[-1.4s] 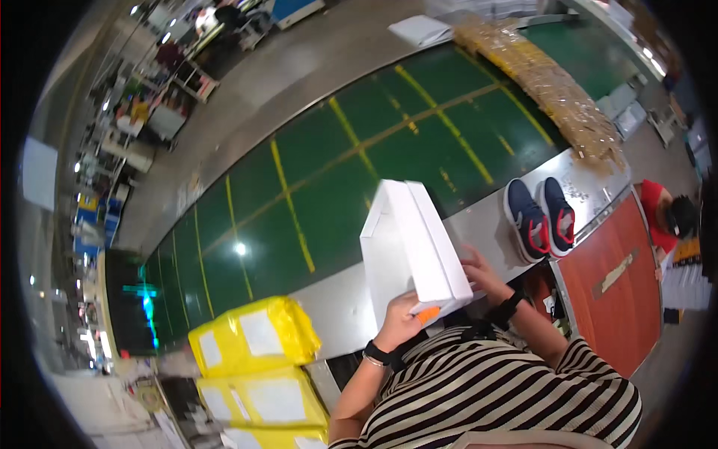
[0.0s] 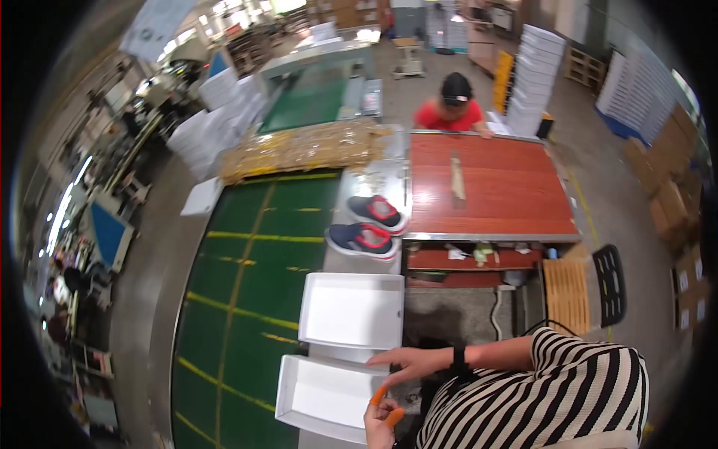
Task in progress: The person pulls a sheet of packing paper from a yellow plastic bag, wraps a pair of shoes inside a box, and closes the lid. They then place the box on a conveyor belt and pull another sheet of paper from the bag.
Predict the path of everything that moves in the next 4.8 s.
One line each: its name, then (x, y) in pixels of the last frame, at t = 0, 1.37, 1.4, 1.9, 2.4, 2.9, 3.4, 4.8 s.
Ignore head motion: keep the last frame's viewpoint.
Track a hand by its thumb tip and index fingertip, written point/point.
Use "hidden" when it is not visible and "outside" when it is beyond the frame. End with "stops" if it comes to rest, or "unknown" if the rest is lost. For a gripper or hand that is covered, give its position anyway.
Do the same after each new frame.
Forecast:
left hand: (403, 409)/(388, 389) (514, 319)/(464, 296) (511, 319)/(462, 297) (480, 310)/(467, 300) (507, 297)/(495, 301) (494, 310)/(498, 322) (502, 309)/(506, 326) (464, 399)/(451, 326)
right hand: (385, 383)/(368, 365) (473, 306)/(468, 303) (472, 306)/(468, 303) (477, 311)/(476, 308) (482, 274)/(472, 280) (492, 297)/(484, 302) (504, 302)/(495, 302) (474, 353)/(466, 343)

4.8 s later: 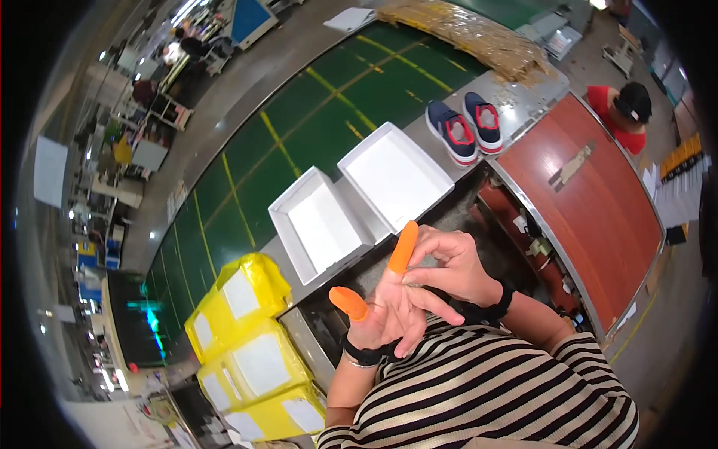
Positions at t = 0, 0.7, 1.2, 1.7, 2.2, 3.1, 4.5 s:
navy sneaker with red lining: (451, 132) (451, 132) (451, 132) (451, 132) (451, 132) (451, 132) (311, 249)
sheet of white packing paper: hidden hidden (247, 366) (262, 362) (290, 333) (336, 217) (273, 265)
left hand: (336, 287)/(416, 232) (226, 335)/(262, 291) (277, 356)/(272, 352) (274, 352)/(275, 351) (260, 373)/(251, 376) (255, 281)/(243, 282) (258, 291)/(245, 286)
right hand: (408, 278)/(410, 260) (279, 325)/(271, 321) (276, 355)/(266, 352) (283, 332)/(283, 329) (321, 271)/(326, 256) (413, 147)/(424, 143) (306, 248)/(315, 236)

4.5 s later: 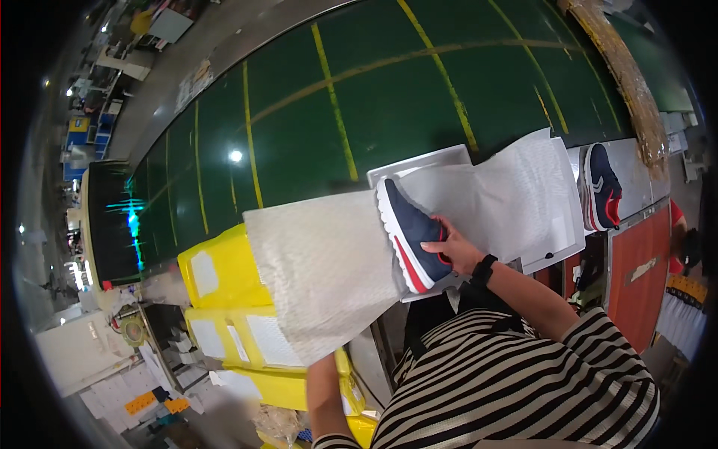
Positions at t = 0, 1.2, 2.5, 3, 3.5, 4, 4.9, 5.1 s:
navy sneaker with red lining: (601, 186) (601, 186) (438, 209) hidden hidden hidden hidden hidden
white shoe box: (432, 208) (432, 208) (432, 208) (432, 208) (432, 208) (432, 208) (443, 221) (459, 213)
white shoe box lid: (558, 219) (558, 219) (558, 219) (558, 219) (559, 200) (460, 210) (445, 206) (456, 202)
sheet of white packing paper: (365, 253) (474, 194) (486, 199) (423, 219) (430, 228) hidden hidden hidden
left hand: (339, 289)/(310, 267) (450, 235)/(431, 198) (440, 191)/(433, 196) (376, 244)/(359, 222) (414, 246)/(398, 199) (336, 246)/(355, 213) (412, 231)/(404, 233) (429, 246)/(434, 249)
right hand: (423, 246)/(425, 221) (586, 220)/(603, 213) (510, 226)/(493, 223) (439, 273)/(432, 267) (512, 215)/(524, 202) (516, 297)/(480, 255) (493, 210)/(481, 208) (494, 229)/(482, 221)

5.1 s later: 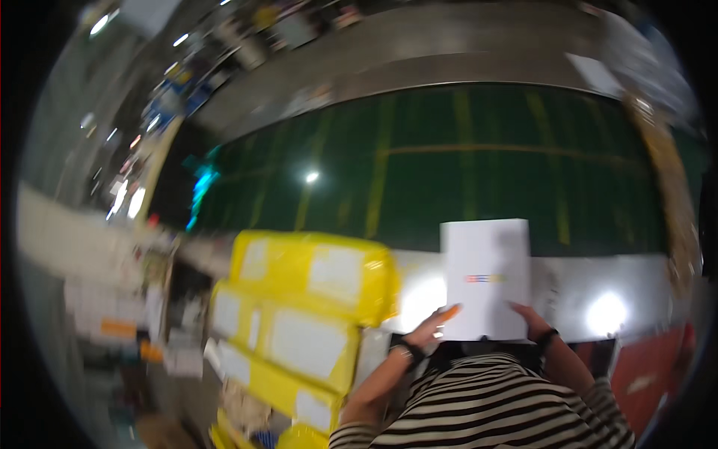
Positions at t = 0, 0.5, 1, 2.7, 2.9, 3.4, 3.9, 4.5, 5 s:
white shoe box: (486, 286) (651, 213) hidden hidden hidden hidden hidden hidden hidden
white shoe box lid: (486, 278) (656, 201) hidden hidden hidden hidden hidden hidden hidden
yellow plastic bag: (303, 438) (303, 438) (303, 438) outside outside (323, 447) outside (333, 445) outside
left hand: (453, 309)/(456, 315) (522, 307)/(525, 299) (473, 395)/(463, 382) outside outside outside outside outside outside
right hand: (512, 307)/(504, 301) (680, 254)/(672, 244) (501, 279)/(492, 263) outside outside (329, 442)/(343, 434) (305, 423)/(311, 424) (282, 417)/(288, 414) outside/(299, 445)

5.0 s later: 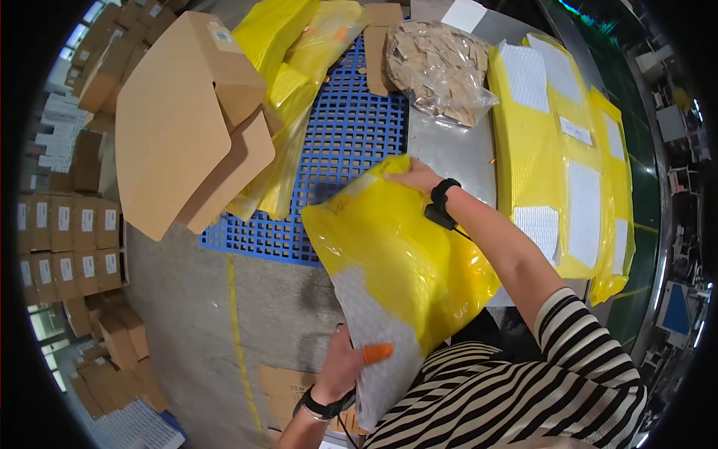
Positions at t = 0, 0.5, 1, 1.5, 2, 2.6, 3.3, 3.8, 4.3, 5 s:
yellow plastic bag: (398, 247) (400, 213) (404, 233) (405, 201) (369, 153) (401, 167) stops
stack of white packing paper: (381, 326) (379, 306) (375, 311) (390, 323) (373, 310) (367, 380) (505, 322) (631, 224) (521, 216) (520, 217)
left hand: (386, 350)/(383, 320) (378, 378)/(373, 342) (362, 318)/(366, 303) (353, 334)/(362, 315) (321, 405)/(327, 370) (348, 420)/(349, 401) (504, 340)/(482, 291) (648, 213)/(626, 192) (503, 256)/(497, 247) (494, 252)/(487, 247)
right hand: (383, 179)/(392, 168) (415, 118)/(421, 113) (486, 249)/(479, 252) (479, 185)/(466, 185) (453, 116)/(444, 126) (437, 296)/(437, 261) (550, 295)/(507, 275) (641, 219)/(627, 190) (558, 249)/(551, 237) (563, 273)/(553, 268)

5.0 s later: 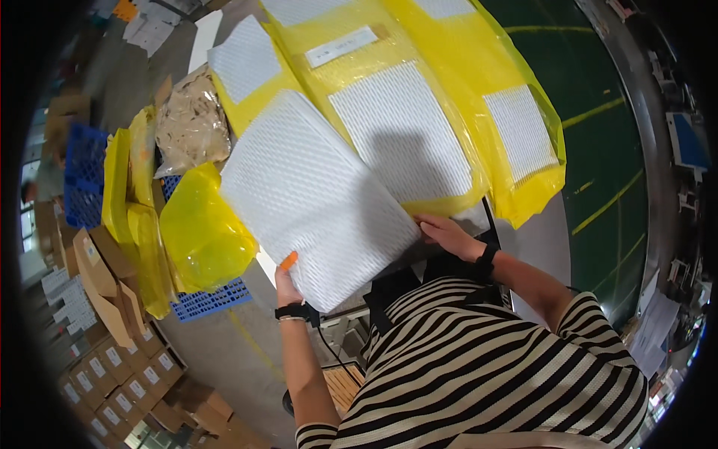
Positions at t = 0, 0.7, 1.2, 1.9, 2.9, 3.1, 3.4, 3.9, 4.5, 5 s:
stack of white packing paper: (314, 200) (320, 208) (309, 215) (310, 211) (307, 200) (311, 197) (305, 199) (305, 197) (308, 200) (313, 196)
left hand: (295, 255)/(303, 244) (278, 259)/(287, 253) (267, 266)/(276, 262) (268, 268)/(280, 263) (291, 266)/(299, 257) (298, 262)/(305, 249) (298, 264)/(306, 249) (294, 256)/(305, 250) (281, 245)/(290, 251) (294, 204)/(296, 210)
right hand: (422, 224)/(413, 218) (417, 261)/(420, 227) (415, 269)/(411, 243) (410, 259)/(408, 238) (381, 238)/(396, 226) (383, 230)/(399, 219) (372, 249)/(384, 222) (347, 257)/(355, 231) (361, 226)/(345, 188) (368, 227)/(356, 189)

